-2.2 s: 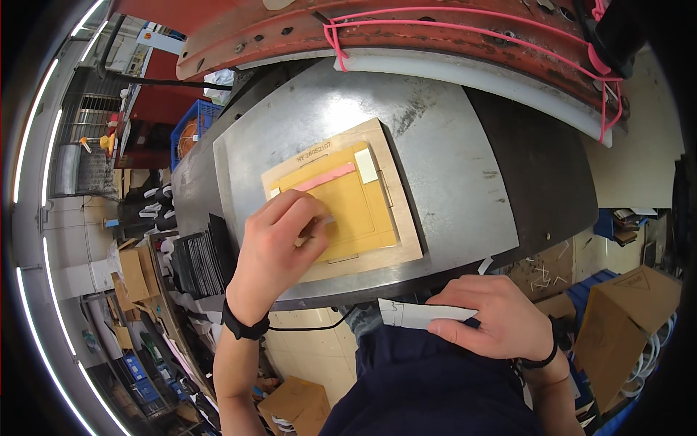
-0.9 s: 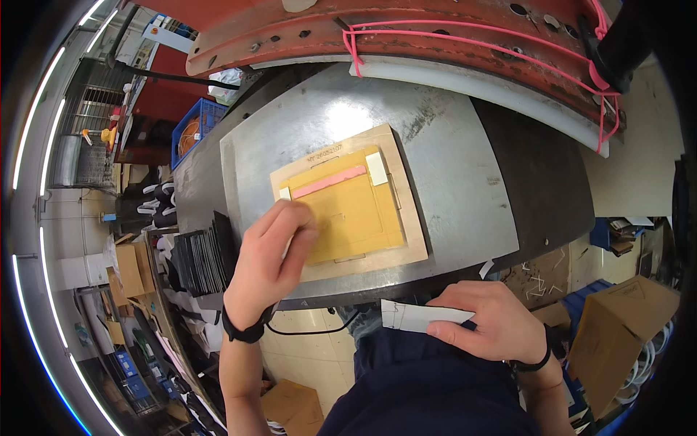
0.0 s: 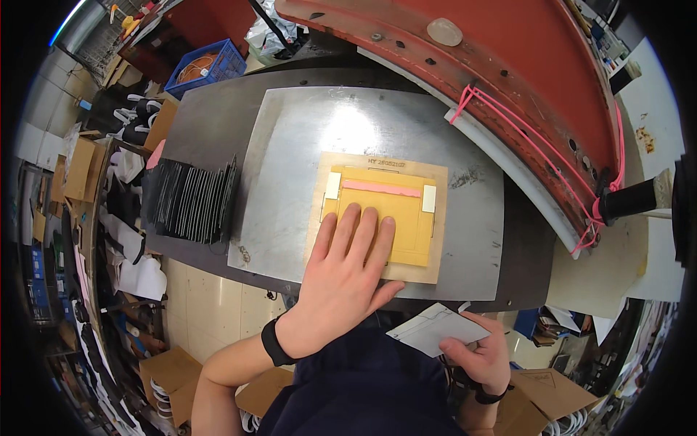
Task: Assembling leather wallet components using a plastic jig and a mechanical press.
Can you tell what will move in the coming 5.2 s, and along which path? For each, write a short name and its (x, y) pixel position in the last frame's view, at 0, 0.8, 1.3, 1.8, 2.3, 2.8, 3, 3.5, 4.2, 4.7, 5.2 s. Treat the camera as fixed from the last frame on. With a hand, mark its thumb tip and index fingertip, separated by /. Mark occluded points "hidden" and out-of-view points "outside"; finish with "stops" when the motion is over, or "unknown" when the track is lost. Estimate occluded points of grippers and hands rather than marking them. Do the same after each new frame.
white and black leather wallet piece: (438, 330) (428, 311) (455, 258) (454, 257) (442, 258) (445, 257) (454, 256) (380, 290) (380, 241) (376, 230) (377, 222)
left hand: (396, 281)/(389, 223) (361, 279)/(391, 245) (366, 283)/(356, 204) (356, 282)/(354, 213) (351, 282)/(340, 205) (349, 282)/(330, 215) (353, 284)/(336, 214) (349, 307)/(361, 289) (356, 227)/(349, 213) (356, 203)/(348, 195) (356, 194)/(345, 188)
right hand: (439, 344)/(443, 336) (429, 325)/(435, 314) (461, 267)/(456, 250) (461, 257)/(453, 254) (449, 261)/(450, 241) (449, 257)/(450, 244) (458, 256)/(456, 250) (406, 312)/(405, 292) (400, 228)/(409, 223) (391, 207)/(407, 201) (391, 200)/(415, 196)

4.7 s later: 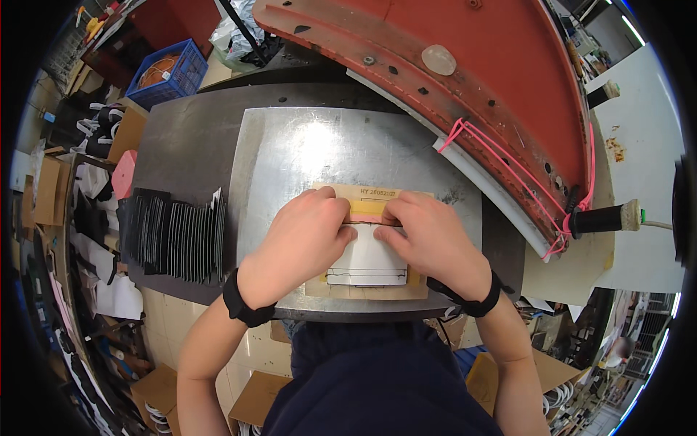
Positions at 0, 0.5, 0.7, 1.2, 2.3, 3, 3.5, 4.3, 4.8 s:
white and black leather wallet piece: (367, 254) (367, 246) (365, 245) (367, 243) (370, 242) (371, 242) (379, 278) (373, 256) (373, 243)
left hand: (346, 231)/(337, 223) (344, 221)/(333, 215) (345, 222)/(329, 218) (351, 215)/(332, 212) (351, 216)/(334, 214) (352, 215)/(333, 214) (348, 275)/(349, 267) (352, 241)/(349, 229) (352, 218)/(343, 216)
right hand: (380, 232)/(393, 224) (379, 225)/(400, 219) (377, 224)/(400, 219) (380, 221)/(402, 217) (394, 224)/(413, 219) (394, 221)/(414, 219) (409, 269)/(410, 261) (384, 238)/(388, 227) (381, 221)/(390, 214)

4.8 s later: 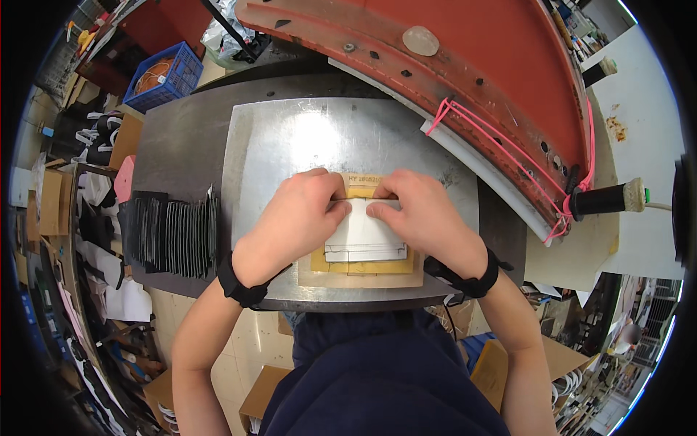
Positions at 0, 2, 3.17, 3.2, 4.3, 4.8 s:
left hand: (342, 207)/(334, 205) (326, 233)/(320, 210) (327, 231)/(330, 203) stops
right hand: (372, 209)/(382, 201) (373, 216)/(396, 207) (372, 213)/(398, 209) (372, 214)/(398, 209) (371, 210)/(395, 207) (354, 210)/(369, 200)

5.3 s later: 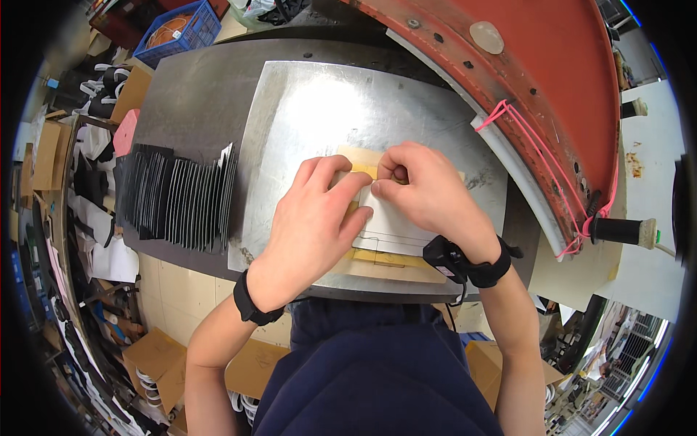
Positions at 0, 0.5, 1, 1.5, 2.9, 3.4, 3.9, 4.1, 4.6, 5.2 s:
left hand: (360, 211)/(362, 184) (359, 214)/(360, 189) (365, 222)/(363, 196) (371, 231)/(360, 203) (368, 230)/(362, 197) (370, 231)/(360, 196) (368, 230)/(365, 193) stops
right hand: (379, 189)/(389, 183) (376, 187)/(389, 184) (391, 194)/(405, 186) (429, 199)/(438, 196) (430, 204)/(439, 200) (426, 202)/(443, 201) (425, 205)/(440, 203) (424, 202)/(439, 200) (431, 188)/(441, 188) (434, 217)/(436, 204)

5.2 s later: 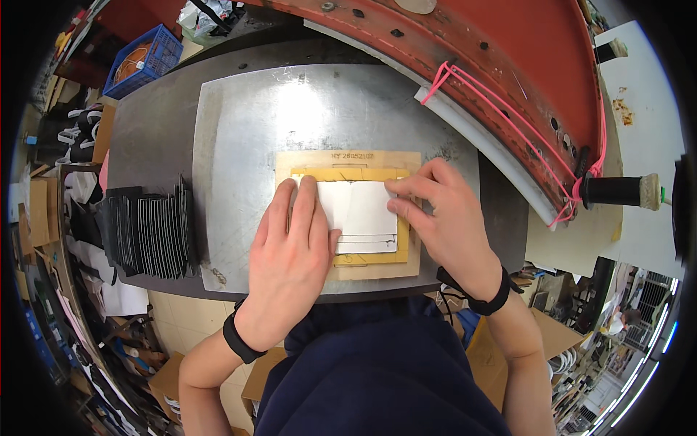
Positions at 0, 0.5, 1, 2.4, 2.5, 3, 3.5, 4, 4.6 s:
left hand: (323, 232)/(314, 199) (328, 232)/(339, 189) (337, 258)/(343, 214) (350, 270)/(350, 224) (352, 271)/(350, 224) (353, 264)/(347, 231) (349, 274)/(348, 223) (358, 272)/(350, 209) (355, 249)/(352, 204)
right hand: (395, 207)/(396, 192) (394, 223)/(385, 192) (383, 258)/(366, 221) (388, 279)/(365, 241) (388, 278)/(366, 242) (391, 275)/(366, 240) (396, 266)/(383, 229) (401, 250)/(392, 215) (392, 219)/(393, 182)

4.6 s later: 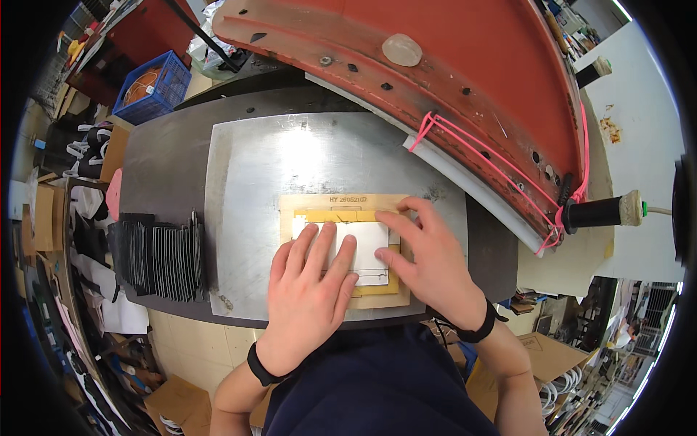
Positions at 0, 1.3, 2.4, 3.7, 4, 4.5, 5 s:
white and black leather wallet piece: (348, 253) (350, 252) (350, 253) (328, 297) (328, 297) hidden hidden
red press swing arm: (454, 60) (454, 60) (454, 60) (444, 50) (394, 65) (365, 102) (341, 119)
left hand: (351, 281)/(348, 241) (350, 272)/(350, 232) (330, 273)/(327, 239) (375, 369)/(379, 356) (460, 394)/(487, 347) outside outside
right hand: (385, 254)/(385, 221) (381, 234)/(383, 219) (385, 224)/(382, 215) (644, 185)/(624, 197) (642, 292)/(628, 236) (643, 209)/(633, 187) (651, 242)/(629, 220)

